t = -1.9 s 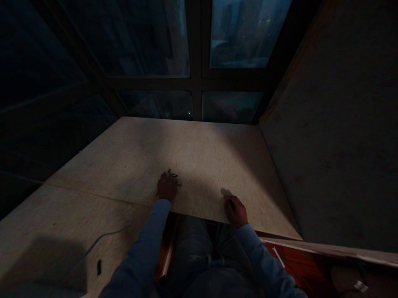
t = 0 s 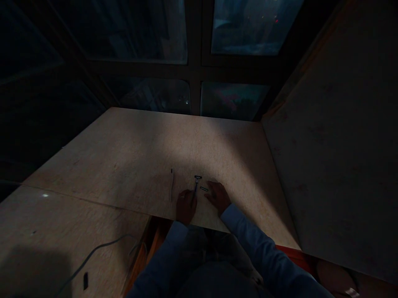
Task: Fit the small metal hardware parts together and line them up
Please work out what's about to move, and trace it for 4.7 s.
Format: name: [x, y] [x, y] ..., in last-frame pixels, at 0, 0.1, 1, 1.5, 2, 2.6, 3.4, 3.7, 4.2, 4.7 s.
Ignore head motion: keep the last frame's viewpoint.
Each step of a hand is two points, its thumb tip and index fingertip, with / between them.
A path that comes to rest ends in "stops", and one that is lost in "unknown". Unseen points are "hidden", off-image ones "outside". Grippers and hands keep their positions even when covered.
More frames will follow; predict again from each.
white toothbrush with dark bristles: [172, 185] [172, 185] [172, 185] [172, 185] [172, 185] [172, 185] [172, 185] [171, 183] [190, 181] [187, 181]
silver and black razor handle: [195, 190] [195, 189] [195, 184] [207, 184] [228, 199] [225, 205] [230, 207] [226, 208] stops
dark razor blade cartridge: [198, 177] [198, 176] [198, 174] [213, 173] [236, 186] [229, 189] [238, 198] [233, 195] stops
left hand: [194, 197]/[193, 192] [194, 196]/[193, 192] [195, 192]/[191, 196] [206, 197]/[203, 200] [225, 209]/[225, 210] [222, 206]/[226, 205] [215, 203]/[213, 199] [171, 190]/[166, 188] [189, 191]/[189, 185] [185, 190]/[185, 188]
right hand: [204, 195]/[207, 182] [205, 194]/[207, 182] [226, 209]/[223, 203] [226, 209]/[222, 204] [238, 203]/[235, 195] [228, 200]/[227, 194] [232, 205]/[230, 200] [227, 202]/[228, 202] stops

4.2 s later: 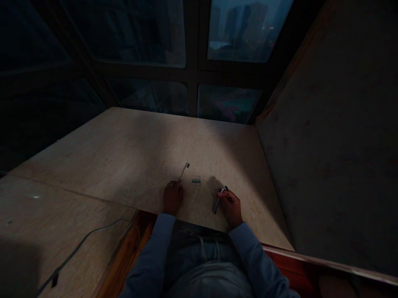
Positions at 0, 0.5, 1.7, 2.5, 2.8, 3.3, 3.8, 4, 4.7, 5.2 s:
silver and black razor handle: [218, 201] [218, 204] [226, 204] [215, 208] [217, 210] [218, 210] [218, 210] [220, 211] [227, 197] [249, 198]
dark razor blade cartridge: [226, 189] [224, 190] [228, 193] [220, 194] [223, 197] [224, 201] [224, 202] [225, 203] hidden hidden
left hand: [180, 186]/[181, 181] [176, 185]/[176, 184] [219, 200]/[220, 206] [219, 200]/[226, 201] [223, 205]/[223, 206] [219, 201]/[220, 212] [220, 201]/[219, 212] [220, 203]/[219, 215] [231, 195]/[233, 193] [257, 192]/[255, 195]
right hand: [218, 194]/[219, 197] [218, 196]/[219, 200] [226, 203]/[223, 203] [229, 204]/[230, 192] [224, 203]/[224, 195] [225, 209]/[224, 198] [225, 212]/[225, 199] [227, 213]/[227, 200] [227, 219]/[230, 208] [231, 221]/[237, 210]

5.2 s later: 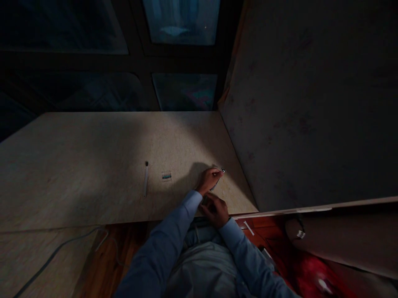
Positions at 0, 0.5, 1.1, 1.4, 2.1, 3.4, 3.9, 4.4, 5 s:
white toothbrush with dark bristles: [146, 179] [146, 179] [146, 179] [146, 179] [146, 179] [145, 180] [147, 159] [176, 193] [180, 196]
dark razor blade cartridge: hidden hidden [201, 193] [192, 190] [186, 190] hidden [170, 185] [170, 187] [173, 187]
left hand: [223, 173]/[222, 176] [222, 175]/[219, 178] [195, 201]/[197, 190] [180, 193]/[188, 187] [180, 194]/[188, 190] [164, 185]/[167, 182] [163, 183]/[171, 186] [164, 184]/[174, 187] [166, 184]/[175, 186]
right hand: [202, 206]/[206, 194] [205, 202]/[211, 191] [194, 197]/[199, 190] [184, 196]/[191, 185] [184, 193]/[186, 187] [142, 187]/[150, 182] [144, 165]/[145, 167] [180, 200]/[184, 209] [187, 202]/[190, 212]

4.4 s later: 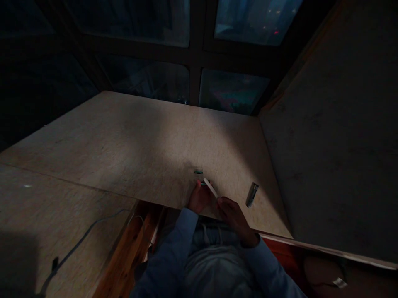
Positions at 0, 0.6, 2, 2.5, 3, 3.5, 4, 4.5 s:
white toothbrush with dark bristles: [213, 190] [215, 194] [215, 196] [219, 194] [216, 192] [214, 191] [218, 191] [222, 189]

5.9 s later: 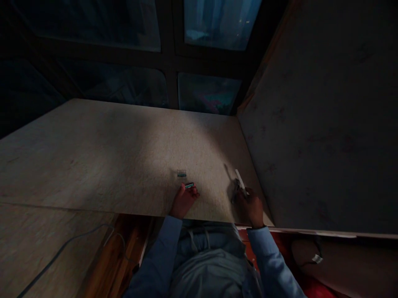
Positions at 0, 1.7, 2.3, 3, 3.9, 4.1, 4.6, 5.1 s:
white toothbrush with dark bristles: [241, 184] [201, 187] [212, 183] [216, 184] [209, 187] [208, 187] [204, 194] [202, 196]
dark razor blade cartridge: [190, 185] hidden [202, 191] [205, 192] [202, 193] [200, 194] [194, 188] [195, 187]
left hand: [183, 182]/[193, 186] [195, 191]/[201, 191] [198, 189]/[204, 189] [198, 194]/[202, 191] [196, 192]/[205, 195] [195, 191]/[203, 193] [190, 189]/[198, 189] [189, 187]/[196, 188]
right hand: [237, 192]/[242, 190] [200, 196]/[197, 191] [204, 194]/[204, 190] [205, 196]/[206, 192] [202, 198]/[201, 194] [201, 198]/[200, 193] [211, 203]/[209, 213] [211, 203]/[210, 214]

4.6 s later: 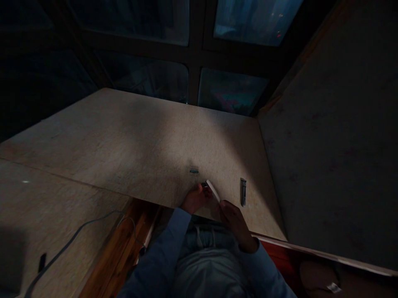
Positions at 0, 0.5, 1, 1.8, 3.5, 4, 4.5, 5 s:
white toothbrush with dark bristles: [215, 193] [211, 194] [217, 192] [217, 194] hidden [218, 181] [223, 178] [226, 191]
dark razor blade cartridge: [205, 185] [206, 184] [206, 183] [207, 185] hidden hidden [264, 201] [264, 201]
left hand: [201, 186]/[208, 186] [200, 184]/[206, 186] [202, 183]/[207, 187] [203, 187]/[210, 188] [276, 211]/[271, 208] [265, 206]/[261, 206] [246, 200]/[250, 195] [194, 175]/[187, 165]

